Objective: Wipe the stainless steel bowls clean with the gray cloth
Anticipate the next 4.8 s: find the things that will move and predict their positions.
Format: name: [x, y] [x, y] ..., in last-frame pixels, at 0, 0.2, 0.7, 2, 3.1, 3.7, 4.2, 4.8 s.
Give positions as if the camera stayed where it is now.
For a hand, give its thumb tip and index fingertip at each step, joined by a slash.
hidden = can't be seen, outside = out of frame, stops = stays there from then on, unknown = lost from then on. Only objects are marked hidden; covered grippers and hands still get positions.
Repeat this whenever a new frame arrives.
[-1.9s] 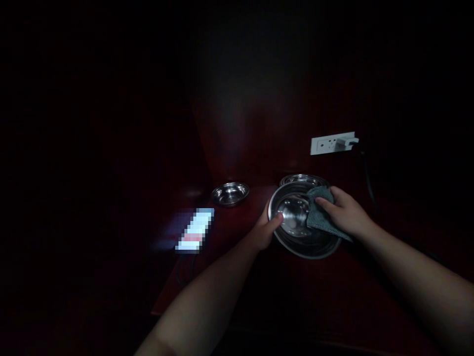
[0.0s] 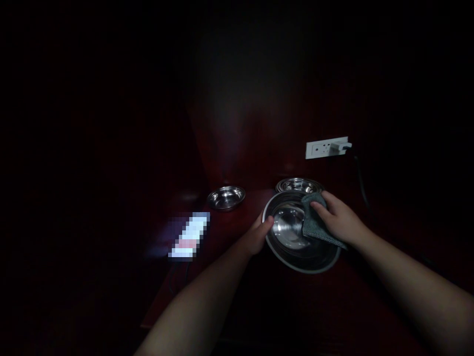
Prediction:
large stainless steel bowl: [300, 232] [301, 233] [302, 233] [297, 223] [295, 220] [296, 226] [303, 246] [294, 221]
gray cloth: [317, 220] [316, 219] [317, 222] [317, 219] [317, 222] [319, 225] [321, 234] [314, 223]
left hand: [272, 216]/[280, 206] [273, 217]/[281, 208] [274, 214]/[284, 207] [278, 215]/[278, 200] [279, 216]/[275, 200] [276, 215]/[278, 202] [278, 222]/[285, 215] [269, 218]/[273, 201]
right hand: [312, 203]/[312, 206] [311, 204]/[312, 206] [310, 209]/[310, 205] [310, 206]/[311, 203] [313, 203]/[313, 203] [311, 204]/[308, 203] [305, 212]/[306, 212] [309, 202]/[309, 204]

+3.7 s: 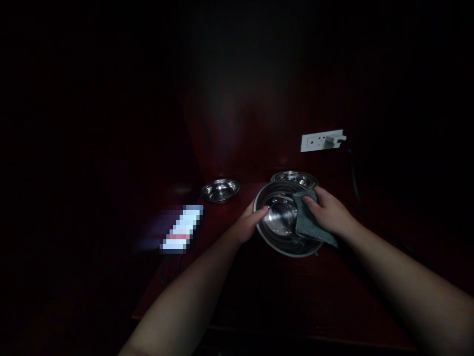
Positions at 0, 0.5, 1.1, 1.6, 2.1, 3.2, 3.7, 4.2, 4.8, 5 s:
large stainless steel bowl: [289, 219] [295, 237] [287, 213] [285, 217] [289, 230] [287, 210] [280, 209] [286, 220] [290, 229] [288, 210]
left hand: [269, 208]/[272, 195] [271, 214]/[279, 208] [263, 210]/[267, 194] [265, 212]/[273, 202] [259, 210]/[277, 216] [249, 199]/[276, 202] [257, 204]/[272, 205] [259, 205]/[277, 211] [259, 201]/[281, 208] [265, 208]/[270, 196]
right hand: [304, 197]/[302, 196] [298, 204]/[299, 205] [302, 194]/[302, 197] [300, 197]/[299, 196] [297, 199]/[295, 199] [305, 189]/[307, 193] [301, 194]/[300, 193] [301, 196]/[299, 194] [299, 199]/[300, 199] [304, 194]/[305, 196]

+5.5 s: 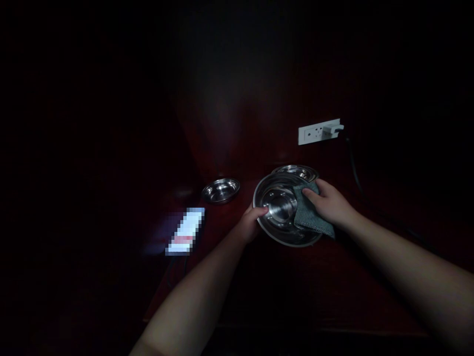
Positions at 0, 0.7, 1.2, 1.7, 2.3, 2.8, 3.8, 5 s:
large stainless steel bowl: [288, 210] [300, 235] [294, 210] [291, 205] [296, 221] [294, 212] [293, 213] [301, 236]
gray cloth: [310, 209] [316, 221] [315, 206] [312, 208] [315, 213] [313, 210] [314, 211] [316, 223]
left hand: [268, 209]/[275, 197] [273, 214]/[287, 219] [262, 201]/[270, 191] [272, 211]/[269, 189] [270, 212]/[276, 204] [264, 200]/[270, 193] [272, 211]/[276, 198] [274, 216]/[286, 220]
right hand: [302, 190]/[301, 189] [296, 201]/[300, 201] [304, 187]/[312, 190] [305, 188]/[306, 190] [301, 193]/[298, 189] [303, 190]/[302, 190] [303, 191]/[301, 189] [296, 201]/[297, 202]

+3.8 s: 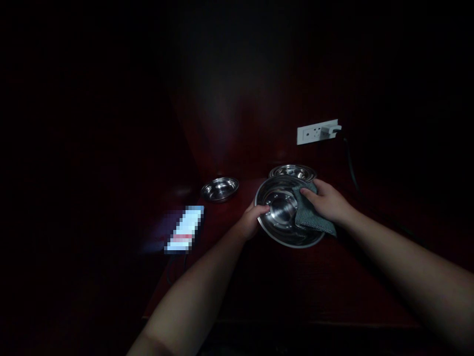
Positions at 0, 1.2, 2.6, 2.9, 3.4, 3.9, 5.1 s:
large stainless steel bowl: [290, 212] [298, 234] [298, 234] [298, 234] [298, 233] [298, 234] [289, 207]
gray cloth: [311, 210] [312, 221] [314, 220] [314, 220] [313, 220] [313, 221] [310, 208]
left hand: [270, 209]/[274, 197] [272, 214]/[284, 218] [271, 210]/[282, 215] [272, 206]/[283, 215] [271, 203]/[283, 214] [270, 203]/[284, 212] [271, 209]/[271, 193]
right hand: [300, 190]/[298, 188] [294, 200]/[295, 201] [294, 201]/[296, 202] [294, 200]/[296, 202] [294, 200]/[297, 202] [294, 200]/[297, 202] [302, 187]/[301, 188]

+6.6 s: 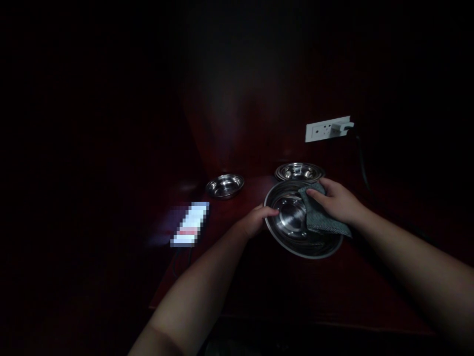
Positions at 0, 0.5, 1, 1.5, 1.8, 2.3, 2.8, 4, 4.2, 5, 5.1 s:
large stainless steel bowl: [304, 219] [307, 230] [299, 204] [294, 206] [295, 209] [297, 214] [299, 218] [297, 219] [296, 218] [295, 210] [295, 210]
left hand: [279, 213]/[286, 205] [281, 215]/[290, 214] [275, 204]/[274, 186] [278, 210]/[272, 183] [277, 212]/[274, 184] [276, 212]/[276, 187] [277, 212]/[281, 193] [274, 203]/[277, 193] [274, 201]/[277, 192] [275, 205]/[273, 188] [275, 205]/[275, 189]
right hand: [307, 190]/[305, 187] [303, 196]/[302, 194] [313, 183]/[318, 188] [309, 186]/[308, 188] [308, 187]/[308, 188] [306, 189]/[303, 186] [306, 189]/[303, 187] [305, 190]/[303, 185] [305, 189]/[303, 186] [309, 186]/[309, 187] [308, 186]/[310, 188]

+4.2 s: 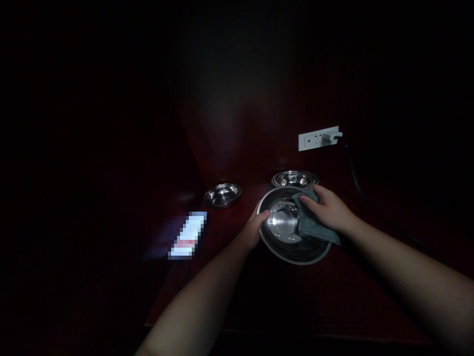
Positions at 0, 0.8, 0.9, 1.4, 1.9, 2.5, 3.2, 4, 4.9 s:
left hand: [271, 210]/[274, 200] [272, 214]/[270, 196] [272, 214]/[272, 197] [272, 214]/[276, 204] [271, 213]/[278, 205] [271, 213]/[278, 207] [273, 212]/[280, 205] stops

